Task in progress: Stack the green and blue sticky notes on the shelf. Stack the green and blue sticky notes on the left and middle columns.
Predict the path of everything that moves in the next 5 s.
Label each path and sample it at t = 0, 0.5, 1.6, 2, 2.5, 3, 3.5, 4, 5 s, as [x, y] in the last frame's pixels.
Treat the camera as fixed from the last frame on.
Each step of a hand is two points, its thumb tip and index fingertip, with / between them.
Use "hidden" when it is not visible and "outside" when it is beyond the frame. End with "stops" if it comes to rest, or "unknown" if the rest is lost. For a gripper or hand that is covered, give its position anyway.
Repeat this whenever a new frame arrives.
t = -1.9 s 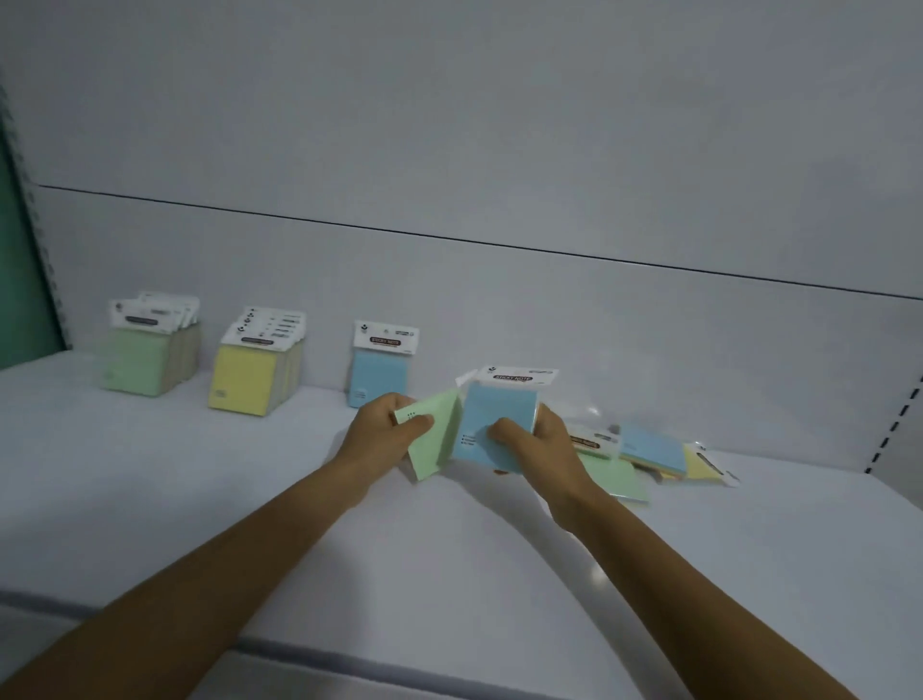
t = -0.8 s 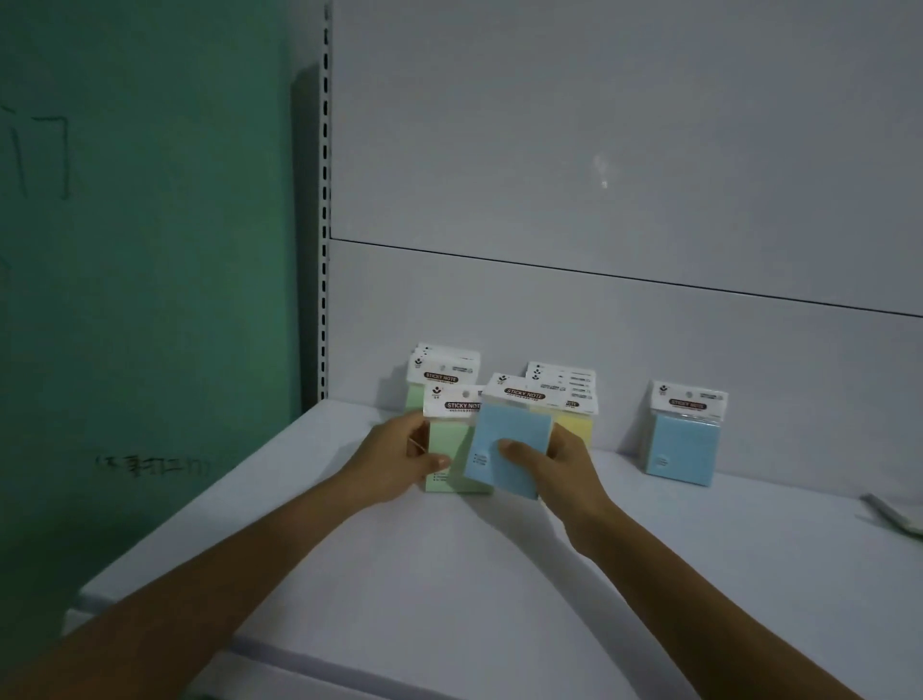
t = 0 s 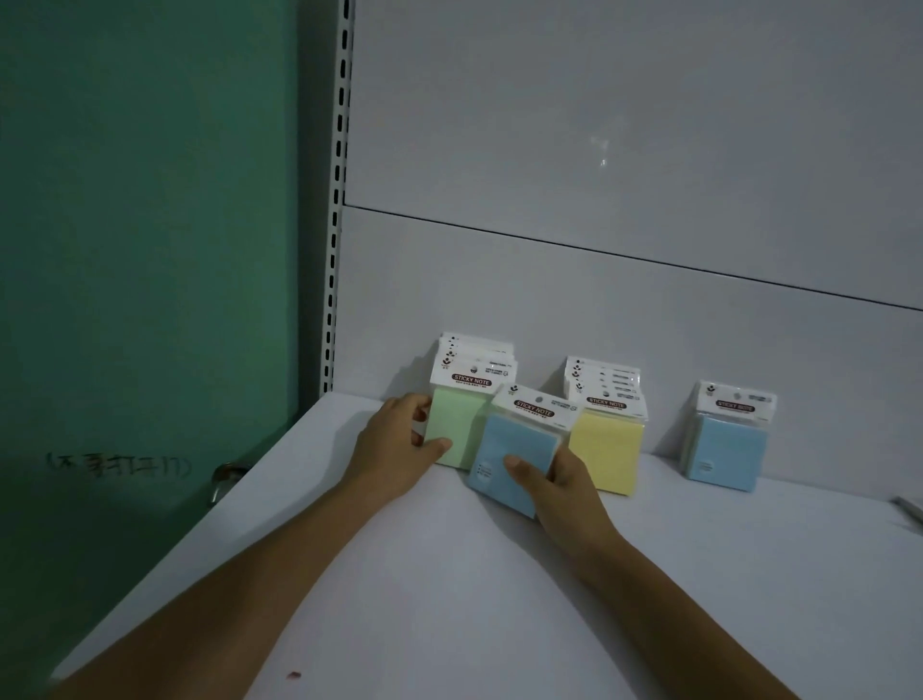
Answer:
blue sticky note pack: [518, 450] [523, 454] [735, 449] [734, 448] [735, 448] [744, 436] stops
left hand: [447, 435]/[433, 397] [449, 407]/[422, 363] [725, 483]/[694, 440] [740, 490]/[716, 436] [740, 490]/[716, 440] [746, 482]/[701, 421] [812, 525]/[820, 461] outside outside
right hand: [506, 454]/[510, 427] [515, 469]/[516, 433] [736, 467]/[748, 441] [735, 463]/[739, 446] [738, 464]/[738, 438] [765, 474]/[783, 458] outside outside outside

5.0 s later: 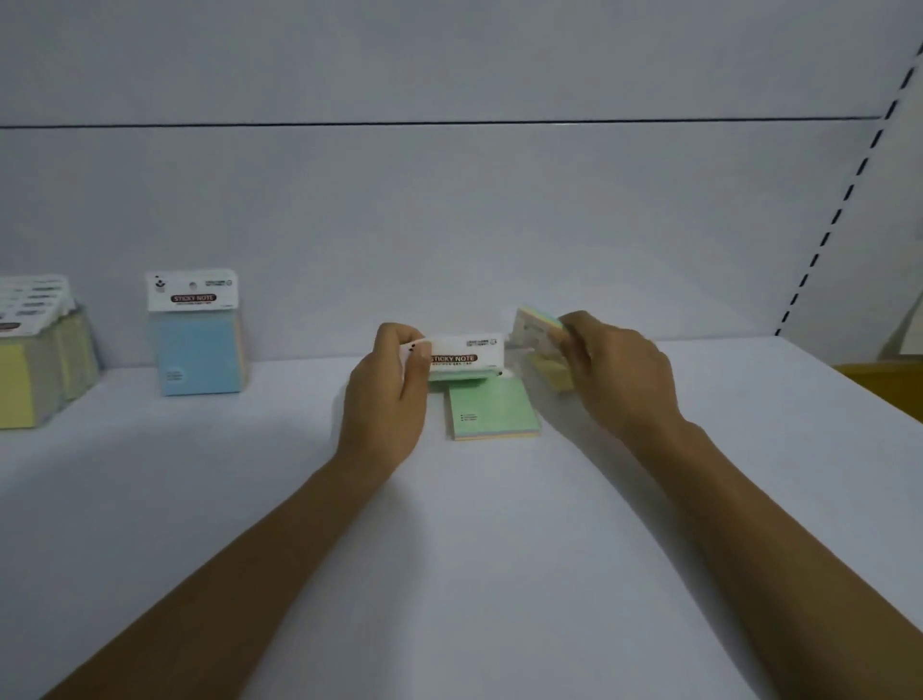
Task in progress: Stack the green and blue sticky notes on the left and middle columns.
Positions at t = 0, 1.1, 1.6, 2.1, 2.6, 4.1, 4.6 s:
green sticky note pack: [456, 359] [440, 378] [209, 409] [23, 400] [122, 380] outside outside
blue sticky note pack: [541, 331] [505, 364] [311, 381] [163, 381] [195, 344] stops
left hand: [421, 338]/[422, 342] [421, 367]/[412, 357] [153, 395]/[146, 388] outside [58, 386]/[40, 362] outside outside
right hand: [561, 330]/[566, 336] [517, 373]/[523, 299] [343, 375]/[335, 326] [194, 390]/[199, 349] [220, 348]/[247, 311] outside outside

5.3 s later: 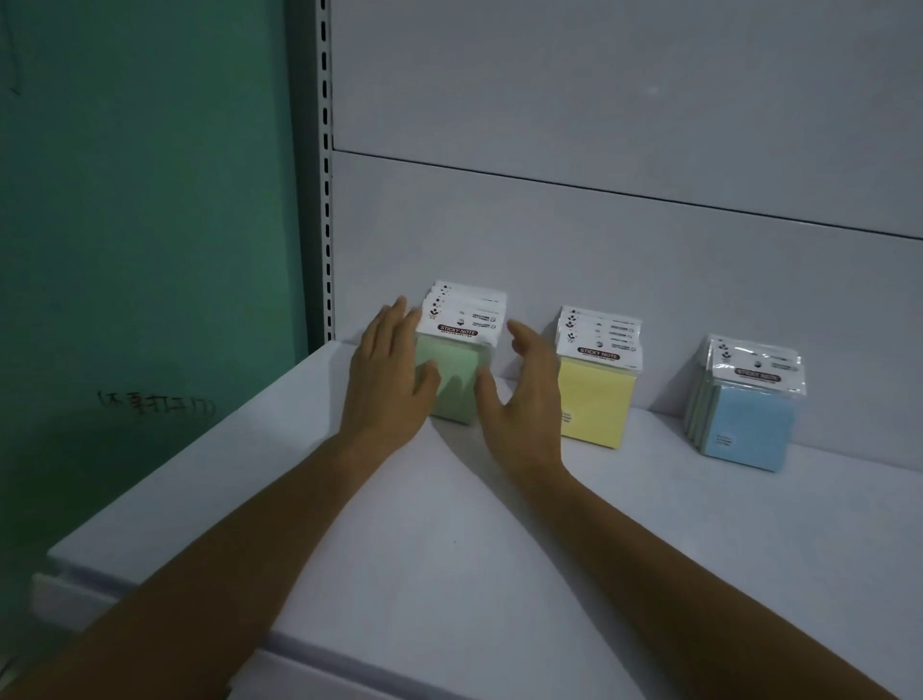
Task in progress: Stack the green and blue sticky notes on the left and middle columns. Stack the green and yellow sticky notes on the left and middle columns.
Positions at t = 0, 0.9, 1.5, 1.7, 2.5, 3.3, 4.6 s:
yellow sticky note pack: outside outside outside outside outside outside [891, 459]
left hand: [431, 359]/[414, 305] outside outside outside outside outside outside/[881, 448]
right hand: [482, 368]/[514, 322] outside outside outside outside outside outside

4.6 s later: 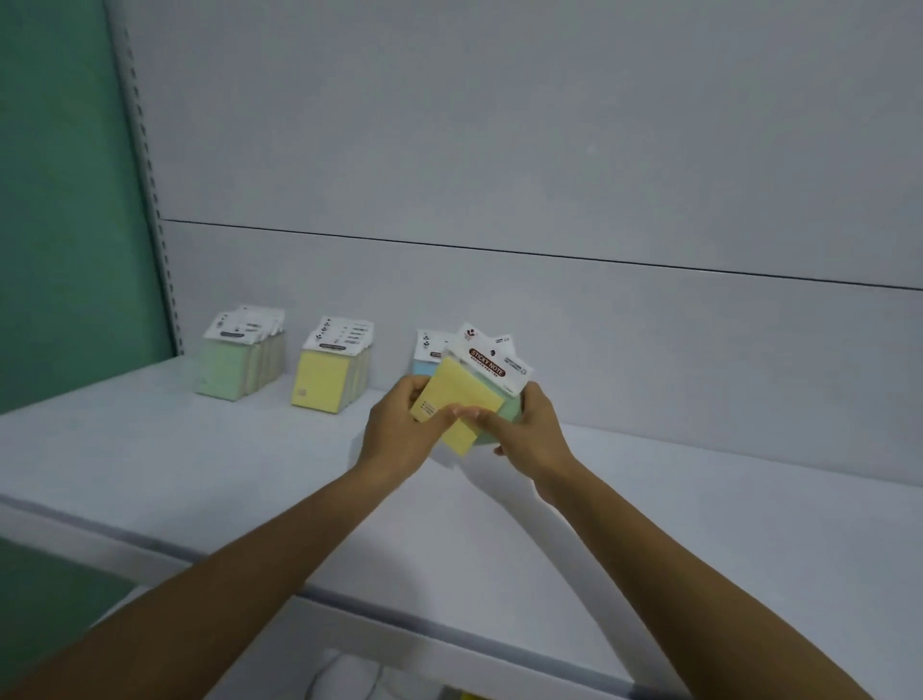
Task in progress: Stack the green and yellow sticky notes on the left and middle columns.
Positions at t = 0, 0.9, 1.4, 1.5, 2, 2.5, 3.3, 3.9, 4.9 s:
green sticky note pack: [502, 411] [295, 370] [210, 359] [209, 366] [225, 365] stops
yellow sticky note pack: [466, 395] [267, 352] [265, 362] [270, 375] [305, 372] [309, 371] [332, 379] [333, 378] [320, 373]
left hand: [460, 402]/[439, 384] [253, 355]/[276, 352] [214, 366]/[220, 336] [205, 368]/[204, 310] [212, 364]/[214, 334] [220, 381]/[219, 349] [224, 385]/[221, 346] [220, 374]/[222, 354] [225, 379]/[242, 332]
right hand: [466, 409]/[494, 389] [279, 346]/[297, 363] [287, 348]/[280, 357] [293, 351]/[286, 363] [319, 369]/[317, 372] [326, 367]/[321, 372] [320, 379]/[367, 371] [327, 374]/[371, 366] [222, 356]/[238, 344]

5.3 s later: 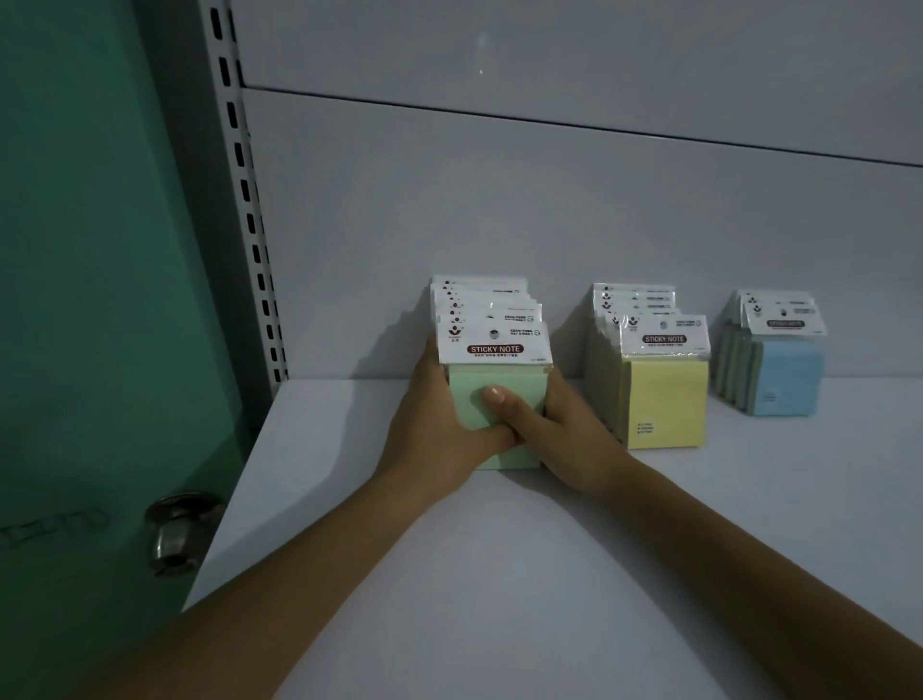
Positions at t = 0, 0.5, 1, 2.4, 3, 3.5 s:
blue sticky note pack: [787, 365] [787, 365] [787, 365] [787, 365] [779, 364] [757, 364]
left hand: [522, 426]/[480, 332] [539, 412]/[442, 304] [726, 384]/[697, 285] [678, 428]/[600, 346] [780, 395]/[713, 346] [753, 397]/[720, 347]
right hand: [488, 387]/[479, 353] [515, 366]/[558, 301] [728, 322]/[744, 262] [716, 415]/[708, 346] [789, 394]/[797, 344] [772, 399]/[775, 346]

